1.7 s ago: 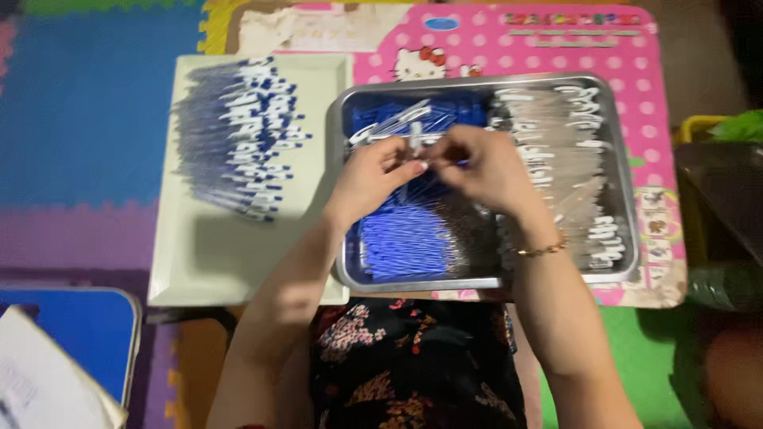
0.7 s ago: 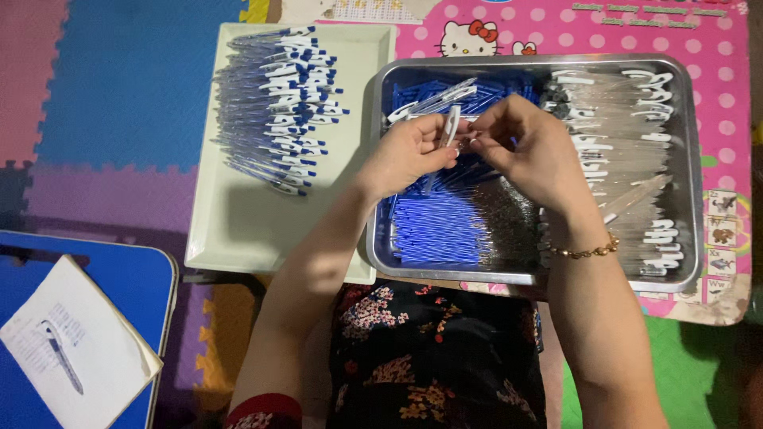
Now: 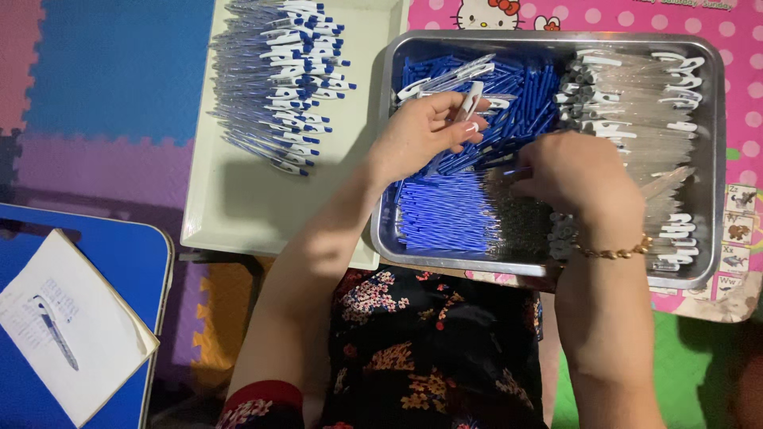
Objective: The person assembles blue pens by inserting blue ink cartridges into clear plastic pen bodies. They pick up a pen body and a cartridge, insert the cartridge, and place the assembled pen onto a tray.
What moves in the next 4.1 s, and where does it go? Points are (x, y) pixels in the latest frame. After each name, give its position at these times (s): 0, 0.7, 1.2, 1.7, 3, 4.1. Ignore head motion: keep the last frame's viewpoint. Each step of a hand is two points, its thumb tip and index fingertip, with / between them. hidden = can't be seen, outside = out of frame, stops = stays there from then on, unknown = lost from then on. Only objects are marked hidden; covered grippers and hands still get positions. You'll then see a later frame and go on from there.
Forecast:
clear pen body with white clip: (465, 112) (462, 108) (472, 115) (474, 124) (467, 118) (468, 114)
blue ink cartridge: (513, 174) (491, 152) (573, 106) (558, 112) hidden (560, 76)
right hand: (513, 186)/(532, 182) (488, 167)/(490, 150) (519, 85)/(537, 63) (507, 96)/(525, 81) (512, 91)/(500, 92) (523, 86)/(518, 70)

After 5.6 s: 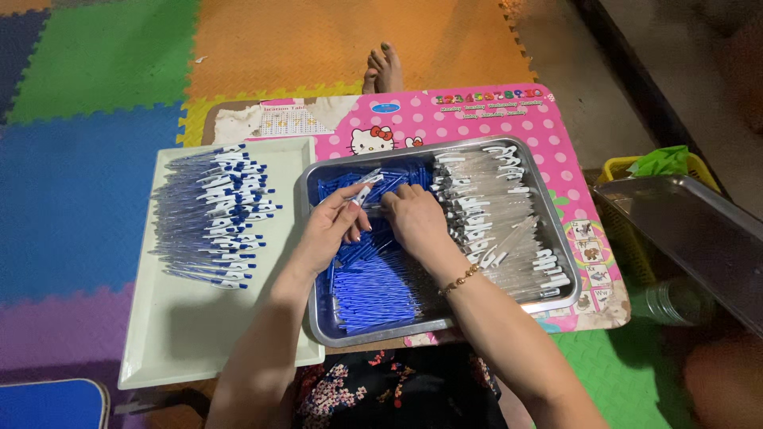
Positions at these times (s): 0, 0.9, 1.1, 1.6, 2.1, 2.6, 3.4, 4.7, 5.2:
left hand: (355, 203)/(367, 185) (356, 202)/(368, 186) (356, 203)/(368, 186) (356, 202)/(367, 185) (341, 195)/(351, 176) (346, 200)/(351, 170) (360, 211)/(372, 185) (362, 215)/(377, 191) (365, 213)/(374, 192)
right hand: (390, 211)/(390, 207) (387, 215)/(392, 207) (387, 210)/(393, 205) (374, 234)/(379, 224) (398, 205)/(392, 204) (381, 234)/(380, 222) (393, 181)/(398, 171) (392, 177)/(393, 169) (380, 184)/(384, 181)

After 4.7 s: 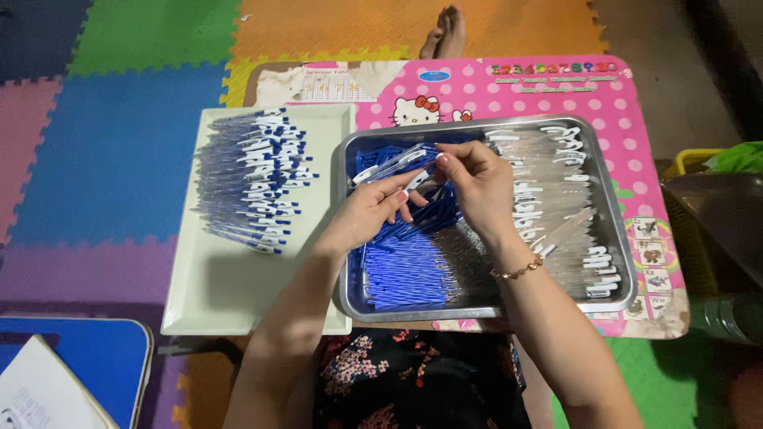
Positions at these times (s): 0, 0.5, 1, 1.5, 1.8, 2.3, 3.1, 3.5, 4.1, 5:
clear pen body with white clip: (410, 186) (406, 186) (408, 188) (411, 195) (411, 196) (411, 197) (406, 185) (266, 197) (250, 218) (228, 247)
clear pen body with white clip: hidden hidden hidden hidden hidden hidden hidden (392, 195) (392, 195) (419, 189)
left hand: (402, 193)/(420, 169) (404, 191)/(416, 170) (403, 192)/(418, 171) (409, 203)/(423, 175) (406, 204)/(422, 176) (406, 206)/(423, 175) (405, 193)/(421, 173) (276, 201)/(284, 185) (267, 235)/(246, 190) (421, 207)/(419, 189)
right hand: (439, 155)/(440, 146) (424, 162)/(428, 159) (427, 162)/(427, 159) (434, 155)/(434, 151) (435, 157)/(435, 153) (432, 158)/(438, 161) (430, 155)/(438, 163) (443, 155)/(441, 160) (424, 190)/(426, 184) (436, 227)/(437, 212)

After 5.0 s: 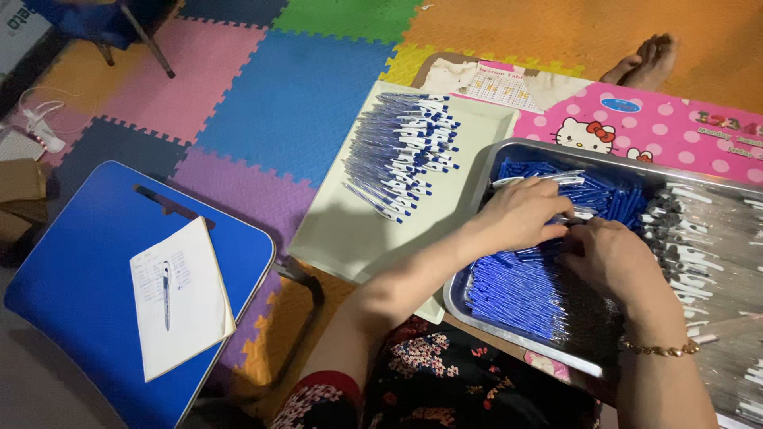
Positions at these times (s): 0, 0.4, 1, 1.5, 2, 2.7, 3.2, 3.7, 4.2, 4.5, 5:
clear pen body with white clip: (568, 214) (563, 214) (560, 210) (553, 190) (549, 187) (549, 191) stops
left hand: (564, 233)/(568, 215) (546, 233)/(555, 221) (553, 211)/(571, 197) (552, 194)/(567, 185) (559, 195)/(549, 194) (561, 197)/(537, 202) stops
right hand: (565, 261)/(572, 246) (561, 259)/(565, 247) (563, 257)/(561, 249) (562, 232)/(564, 229) (580, 209)/(590, 201) (560, 222)/(570, 223) (555, 224)/(563, 225) stops

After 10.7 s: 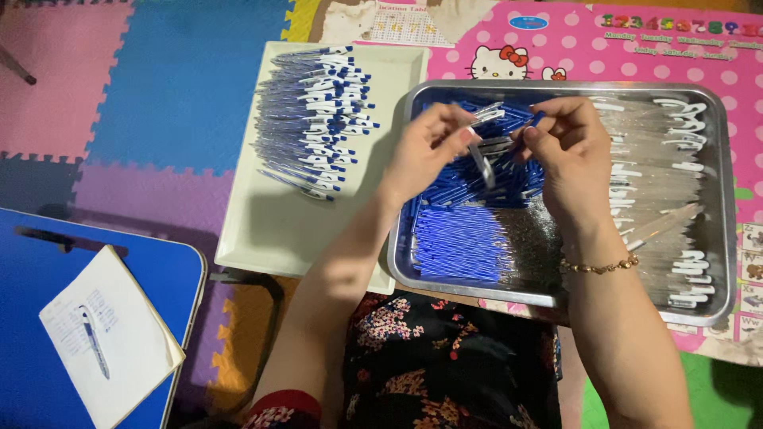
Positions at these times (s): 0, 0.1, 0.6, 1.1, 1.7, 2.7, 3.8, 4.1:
clear pen body with white clip: (476, 153) (473, 141) (462, 136) (462, 137) (460, 133) (446, 108) (500, 127) (493, 120)
blue ink cartridge: hidden hidden hidden (528, 195) (524, 169) (522, 135) hidden hidden
left hand: (471, 133)/(472, 114) (460, 124)/(457, 106) (453, 115)/(442, 80) (452, 115)/(443, 80) (447, 114)/(436, 79) (412, 95)/(402, 88) (481, 150)/(490, 125) (477, 150)/(488, 127)
right hand: (525, 124)/(540, 106) (525, 126)/(539, 107) (524, 203)/(520, 195) (532, 221)/(541, 218) (511, 172)/(513, 170) (499, 137)/(503, 128) (536, 101)/(544, 92) (525, 110)/(530, 86)

